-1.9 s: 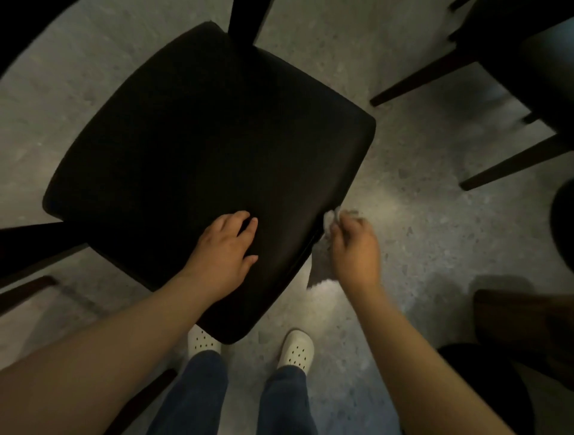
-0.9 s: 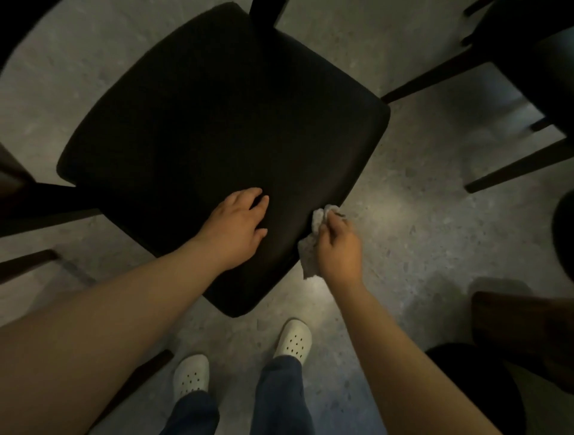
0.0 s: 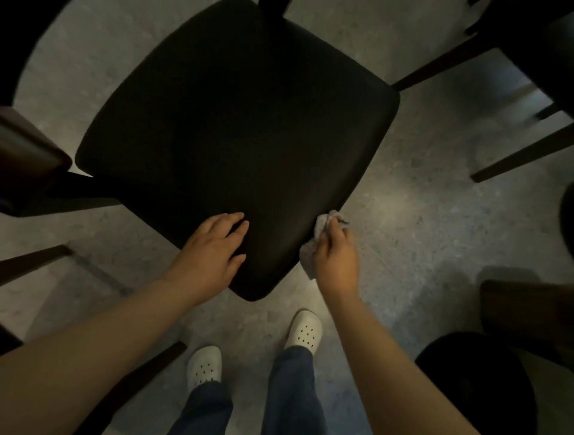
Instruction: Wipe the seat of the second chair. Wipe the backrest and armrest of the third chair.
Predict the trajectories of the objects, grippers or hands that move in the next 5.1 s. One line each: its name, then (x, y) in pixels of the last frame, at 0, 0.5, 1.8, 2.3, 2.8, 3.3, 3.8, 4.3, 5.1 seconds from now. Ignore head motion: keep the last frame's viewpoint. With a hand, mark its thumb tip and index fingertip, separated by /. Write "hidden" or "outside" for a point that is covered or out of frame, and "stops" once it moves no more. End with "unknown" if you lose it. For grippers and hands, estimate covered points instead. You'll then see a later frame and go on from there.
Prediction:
gray cleaning cloth: (318, 239) (312, 240) (263, 274) (280, 249) (224, 228) (180, 316) hidden hidden hidden
left hand: (246, 253)/(248, 216) (245, 254)/(247, 214) (205, 278)/(209, 236) (169, 306)/(168, 272) (154, 323)/(152, 294) (81, 367)/(88, 331) outside unknown
right hand: (326, 231)/(331, 213) (320, 232)/(327, 215) (259, 276)/(283, 252) (270, 256)/(296, 234) (216, 241)/(223, 210) (164, 307)/(169, 273) unknown

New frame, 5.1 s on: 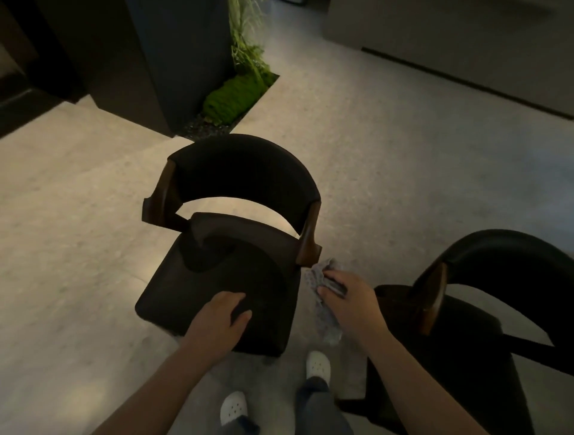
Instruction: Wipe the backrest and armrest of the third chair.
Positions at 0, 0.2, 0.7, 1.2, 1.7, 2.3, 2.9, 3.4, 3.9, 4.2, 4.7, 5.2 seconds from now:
gray cleaning cloth: (324, 296) (324, 273) (311, 218) (292, 242) (275, 270) (263, 271) (258, 267) (289, 231) (308, 213) (301, 219) (290, 220) (317, 198)
left hand: (250, 309)/(246, 289) (251, 294)/(244, 278) (277, 292)/(266, 284) (263, 299)/(254, 292) (237, 318)/(231, 311) (247, 271)/(240, 264) (257, 257)/(248, 252) (292, 222)/(279, 213) (312, 209)/(308, 204) (303, 213)/(301, 212) (290, 213)/(289, 212) (323, 195)/(317, 190)
right hand: (320, 283)/(319, 270) (320, 266)/(316, 256) (314, 223)/(312, 215) (290, 249)/(297, 243) (271, 270)/(278, 267) (262, 262)/(261, 258) (306, 241)/(304, 236) (320, 228)/(313, 235) stops

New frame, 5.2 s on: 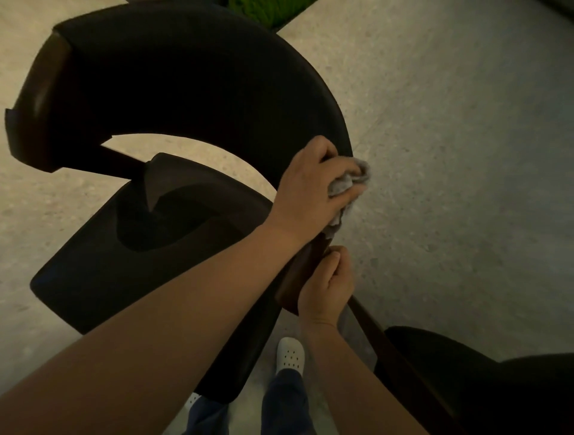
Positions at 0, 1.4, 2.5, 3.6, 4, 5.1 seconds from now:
gray cleaning cloth: (347, 188) (318, 188) (301, 198) (315, 194) (283, 219) (285, 181)
left hand: (361, 185)/(350, 170) (326, 174)/(316, 165) (307, 186)/(301, 182) (315, 183)/(313, 182) (284, 210)/(286, 206) (290, 169)/(280, 166)
right hand: (335, 254)/(316, 263) (334, 255)/(316, 262) (335, 229)/(326, 236) (336, 232)/(326, 242) stops

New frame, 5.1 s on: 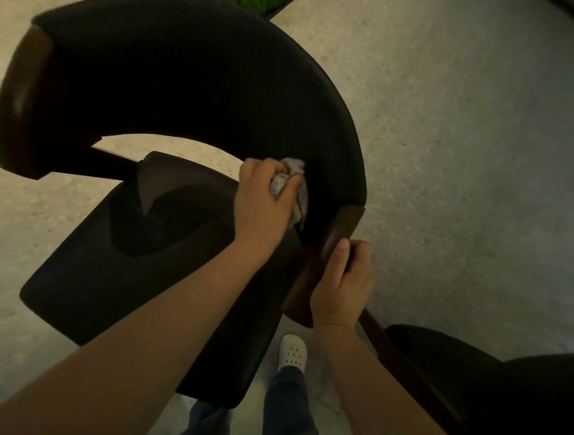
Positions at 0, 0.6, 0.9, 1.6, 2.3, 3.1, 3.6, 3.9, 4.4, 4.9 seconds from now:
gray cleaning cloth: (291, 188) (310, 191) (307, 199) (285, 190) (354, 148) (347, 145) (311, 160) (285, 189) (284, 226) (290, 155)
left hand: (296, 176)/(286, 172) (312, 181)/(309, 177) (308, 191)/(307, 186) (284, 178)/(285, 175) (363, 137)/(351, 132) (356, 129)/(343, 132) (314, 142)/(311, 147) (281, 175)/(282, 176) (283, 222)/(269, 205) (287, 135)/(285, 137)
right hand: (345, 244)/(335, 252) (346, 245)/(335, 253) (346, 244)/(335, 253) (363, 221)/(353, 227) (369, 198)/(355, 205) (369, 199)/(356, 206) (369, 200)/(355, 206) (369, 200)/(356, 203) (368, 198)/(356, 203) (370, 151)/(351, 171)

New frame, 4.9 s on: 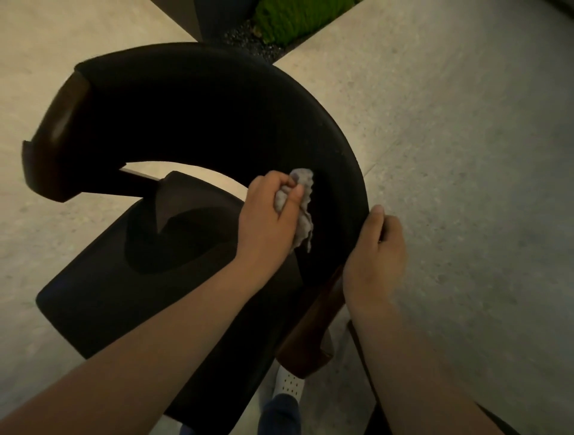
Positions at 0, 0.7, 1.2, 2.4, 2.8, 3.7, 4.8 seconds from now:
gray cleaning cloth: (298, 205) (314, 188) (317, 177) (277, 220) (283, 216) (340, 163) (294, 178)
left hand: (297, 186)/(294, 187) (318, 174)/(311, 179) (314, 160)/(309, 168) (277, 226)/(275, 220) (284, 212)/(285, 206) (342, 154)/(329, 154) (294, 174)/(295, 182)
right hand: (379, 210)/(357, 228) (384, 222)/(362, 234) stops

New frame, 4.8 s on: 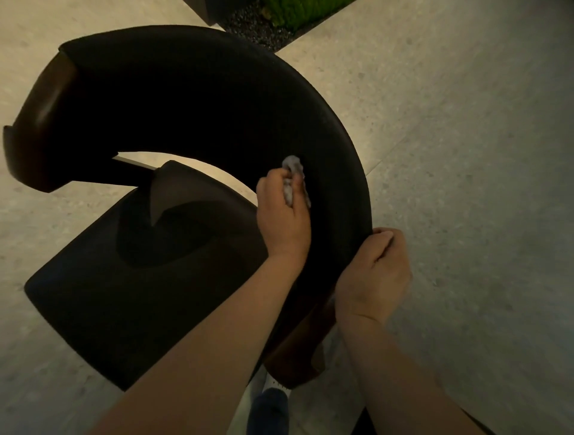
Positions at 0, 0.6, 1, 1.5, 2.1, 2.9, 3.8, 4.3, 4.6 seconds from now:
gray cleaning cloth: (294, 180) (265, 231) (275, 188) (323, 144) (278, 158) (315, 137) (317, 154) (262, 194) (270, 206)
left hand: (295, 176)/(295, 184) (262, 230)/(265, 227) (276, 172)/(277, 179) (325, 124)/(321, 134) (279, 144)/(275, 151) (317, 119)/(310, 128) (322, 145)/(312, 150) (260, 181)/(263, 186) (264, 198)/(268, 199)
right hand: (387, 237)/(362, 246) (386, 237)/(362, 244) (389, 192)/(370, 207) (380, 177)/(365, 201) (377, 180)/(361, 201) (381, 180)/(365, 201) (380, 182)/(365, 200) stops

